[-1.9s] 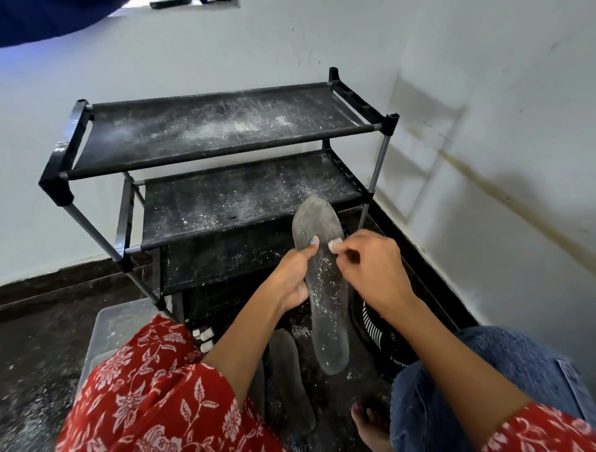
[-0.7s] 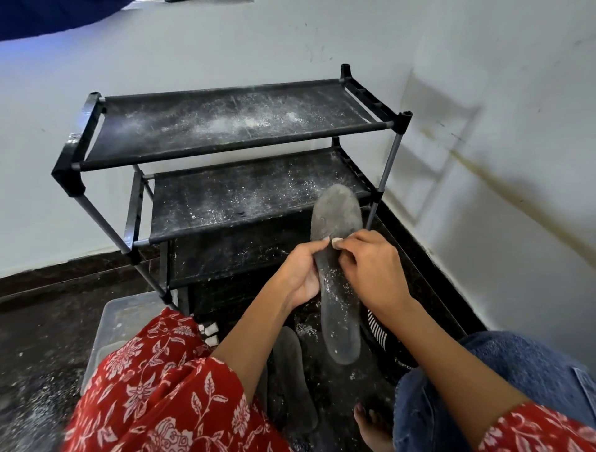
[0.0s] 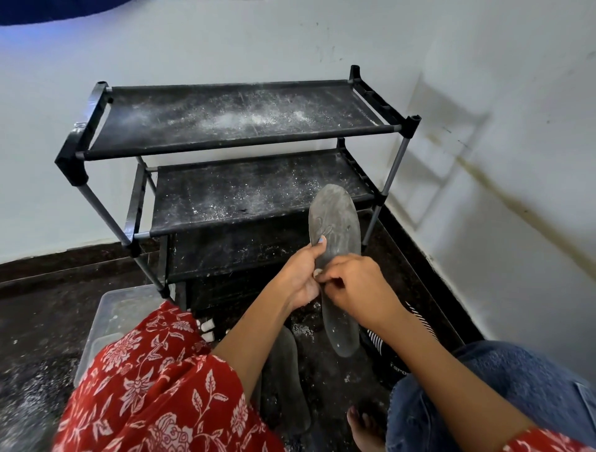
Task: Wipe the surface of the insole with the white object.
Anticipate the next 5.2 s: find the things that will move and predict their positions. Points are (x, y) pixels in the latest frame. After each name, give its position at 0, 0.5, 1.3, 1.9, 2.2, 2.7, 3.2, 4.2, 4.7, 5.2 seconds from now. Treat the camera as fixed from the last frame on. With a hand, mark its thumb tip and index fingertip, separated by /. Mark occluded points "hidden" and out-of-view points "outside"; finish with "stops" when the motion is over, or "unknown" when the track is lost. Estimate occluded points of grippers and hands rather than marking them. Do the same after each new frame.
grey insole: (336, 253) (334, 252) (334, 252) (327, 250) (331, 244) (329, 242) (331, 231) (324, 232) (326, 230) (325, 227)
small white wipe: (319, 274) (318, 277) (338, 249) (332, 280) (326, 257) (320, 265) (323, 249) (313, 283) (315, 271) (314, 275)
left hand: (328, 240)/(341, 241) (324, 236)/(339, 239) (326, 240)/(341, 240) (318, 238)/(331, 236) (322, 239)/(338, 236) (319, 238)/(332, 235) (323, 229)/(341, 234) (316, 236)/(330, 235) (320, 236)/(335, 238) (319, 241)/(333, 241)
right hand: (328, 284)/(314, 285) (329, 288)/(316, 286) (350, 259)/(334, 251) (332, 279)/(330, 281) (337, 266)/(322, 260) (332, 271)/(317, 267) (332, 261)/(324, 253) (322, 283)/(317, 287) (326, 283)/(315, 277) (323, 288)/(316, 287)

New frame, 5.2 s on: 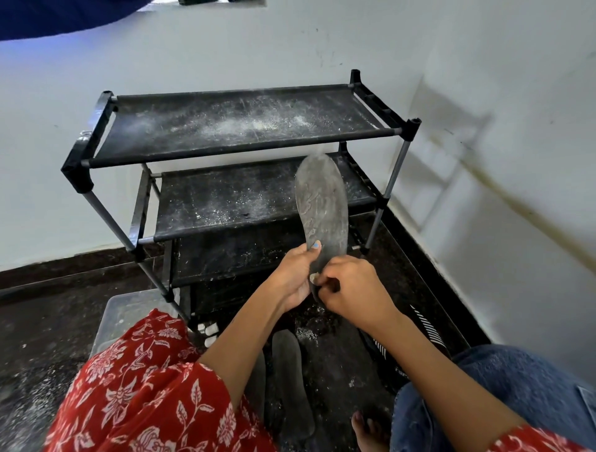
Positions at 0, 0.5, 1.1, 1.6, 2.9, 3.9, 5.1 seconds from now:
grey insole: (326, 231) (316, 222) (315, 219) (312, 219) (326, 243) (342, 263) (319, 286)
small white wipe: (315, 279) (321, 278) (325, 303) (325, 284) (322, 263) (335, 242) (307, 275)
left hand: (320, 244)/(334, 245) (311, 243)/(324, 242) (310, 243)/(320, 241) (307, 241)/(320, 240) (314, 258)/(336, 243) (335, 307)/(362, 246) (284, 228)/(327, 246)
right hand: (324, 292)/(317, 291) (326, 283)/(320, 284) (328, 297)/(328, 301) (328, 285)/(329, 289) (324, 280)/(316, 263) (339, 239)/(339, 231) (313, 275)/(303, 273)

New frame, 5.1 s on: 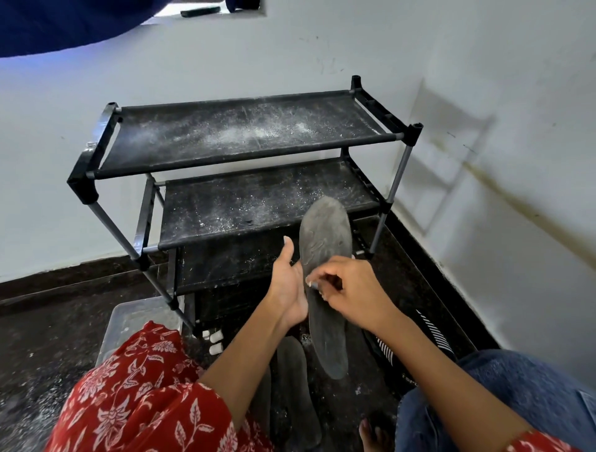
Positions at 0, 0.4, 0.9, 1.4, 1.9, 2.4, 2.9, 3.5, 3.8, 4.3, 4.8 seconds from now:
grey insole: (323, 294) (329, 306) (320, 312) (323, 306) (313, 302) (305, 302) (317, 312) (308, 311) (297, 296) (308, 277) (297, 263)
small white wipe: (311, 282) (321, 268) (311, 268) (335, 243) (329, 248) (304, 284) (338, 235) (314, 264) (303, 307) (314, 263) (301, 306)
left hand: (287, 235)/(331, 253) (310, 244)/(347, 261) (304, 244)/(343, 265) (303, 245)/(347, 269) (293, 242)/(335, 263) (286, 238)/(326, 257) (313, 251)/(348, 274) (294, 250)/(330, 270) (271, 246)/(314, 260) (298, 247)/(321, 259) (288, 246)/(310, 248)
right hand: (316, 282)/(307, 281) (327, 265)/(322, 267) (316, 278)/(306, 273) (341, 252)/(332, 245) (333, 256)/(325, 249) (314, 291)/(305, 286) (345, 250)/(337, 239) (322, 277)/(312, 274) (312, 313)/(304, 310) (323, 273)/(314, 264) (309, 312)/(301, 310)

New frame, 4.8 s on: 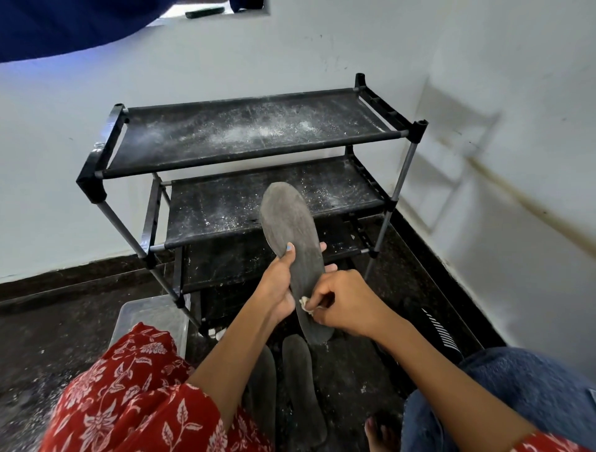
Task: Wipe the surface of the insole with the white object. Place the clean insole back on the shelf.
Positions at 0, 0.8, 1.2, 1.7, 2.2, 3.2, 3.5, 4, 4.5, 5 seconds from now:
grey insole: (302, 261) (307, 297) (318, 325) (326, 353) (334, 360) (328, 347) stops
small white wipe: (305, 304) (339, 324) (329, 351) (338, 385) (308, 364) (251, 324) (160, 301) (122, 349) hidden hidden
left hand: (292, 244)/(315, 246) (297, 280)/(313, 287) (314, 318)/(325, 330) (321, 377)/(327, 377) (339, 394)/(348, 394) (250, 331)/(250, 336) (145, 301)/(150, 299) (94, 336)/(118, 356) (113, 340)/(144, 360) (173, 322)/(163, 338)
right hand: (314, 309)/(306, 307) (345, 326)/(330, 316) (334, 352)/(325, 347) (334, 376)/(338, 377) (339, 381)/(347, 382) (245, 325)/(246, 322) (154, 304)/(154, 297) (115, 358)/(107, 362) (127, 366)/(113, 369) (189, 320)/(181, 323)

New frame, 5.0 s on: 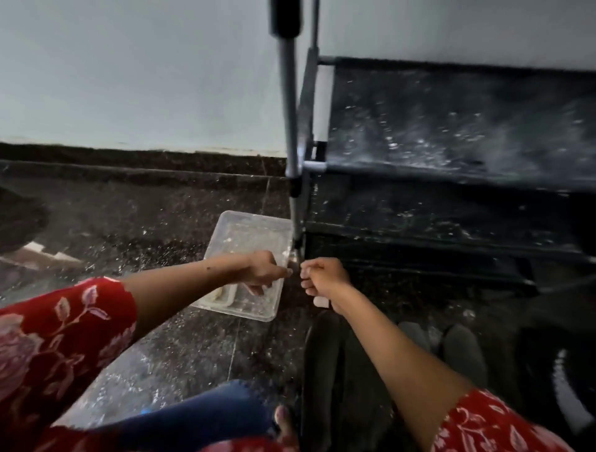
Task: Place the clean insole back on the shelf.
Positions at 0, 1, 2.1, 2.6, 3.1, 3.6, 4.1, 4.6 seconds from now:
grey insole: (464, 359) (464, 359) (464, 359) (464, 359) (464, 359) (464, 359) (464, 359) (464, 389)
grey insole: (414, 336) (414, 336) (414, 336) (414, 336) (414, 336) (414, 336) (414, 336) (412, 382)
dark grey insole: (363, 391) (361, 381) (438, 348) (500, 182) (433, 148) (406, 129) stops
dark grey insole: (320, 380) (323, 375) (390, 358) (485, 180) (408, 125) (410, 116) stops
left hand: (290, 268)/(275, 283) (328, 372)/(301, 369) (359, 357)/(360, 353) (436, 146)/(444, 138) (376, 111)/(381, 106) (376, 92)/(370, 89) (413, 338)/(404, 330) (420, 394)/(396, 387)
right hand: (307, 270)/(298, 271) (368, 387)/(382, 389) (470, 365)/(458, 356) (568, 169)/(555, 172) (483, 116)/(481, 115) (563, 111)/(545, 123) (506, 351)/(506, 351) (461, 398)/(485, 409)

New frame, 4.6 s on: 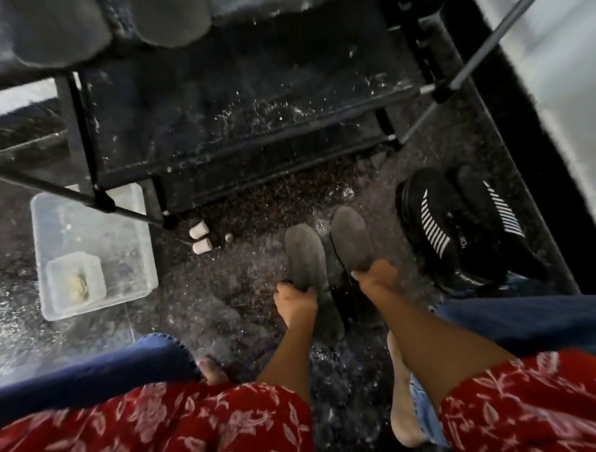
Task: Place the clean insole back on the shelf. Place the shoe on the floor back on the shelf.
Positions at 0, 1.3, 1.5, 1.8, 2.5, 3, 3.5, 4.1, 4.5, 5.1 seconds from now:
grey insole: (358, 261) (430, 77) outside outside outside outside stops
grey insole: (311, 278) (317, 132) outside outside outside outside stops
black shoe with white stripes: (442, 233) (442, 233) (442, 233) (442, 233) (442, 233) (442, 233) (445, 228) (447, 230) (520, 287) hidden
black shoe with white stripes: (498, 222) (498, 222) (498, 222) (498, 222) (498, 222) (498, 222) (505, 223) (517, 234) outside hidden
left hand: (313, 288)/(295, 291) (306, 149)/(304, 149) outside outside outside (579, 150)/(543, 134) (518, 296)/(492, 274) (486, 286)/(475, 279) outside/(594, 246) unknown
right hand: (351, 272)/(374, 269) (478, 79)/(492, 66) outside outside outside (561, 162)/(562, 149) (514, 287)/(510, 264) (520, 276)/(503, 272) outside unknown

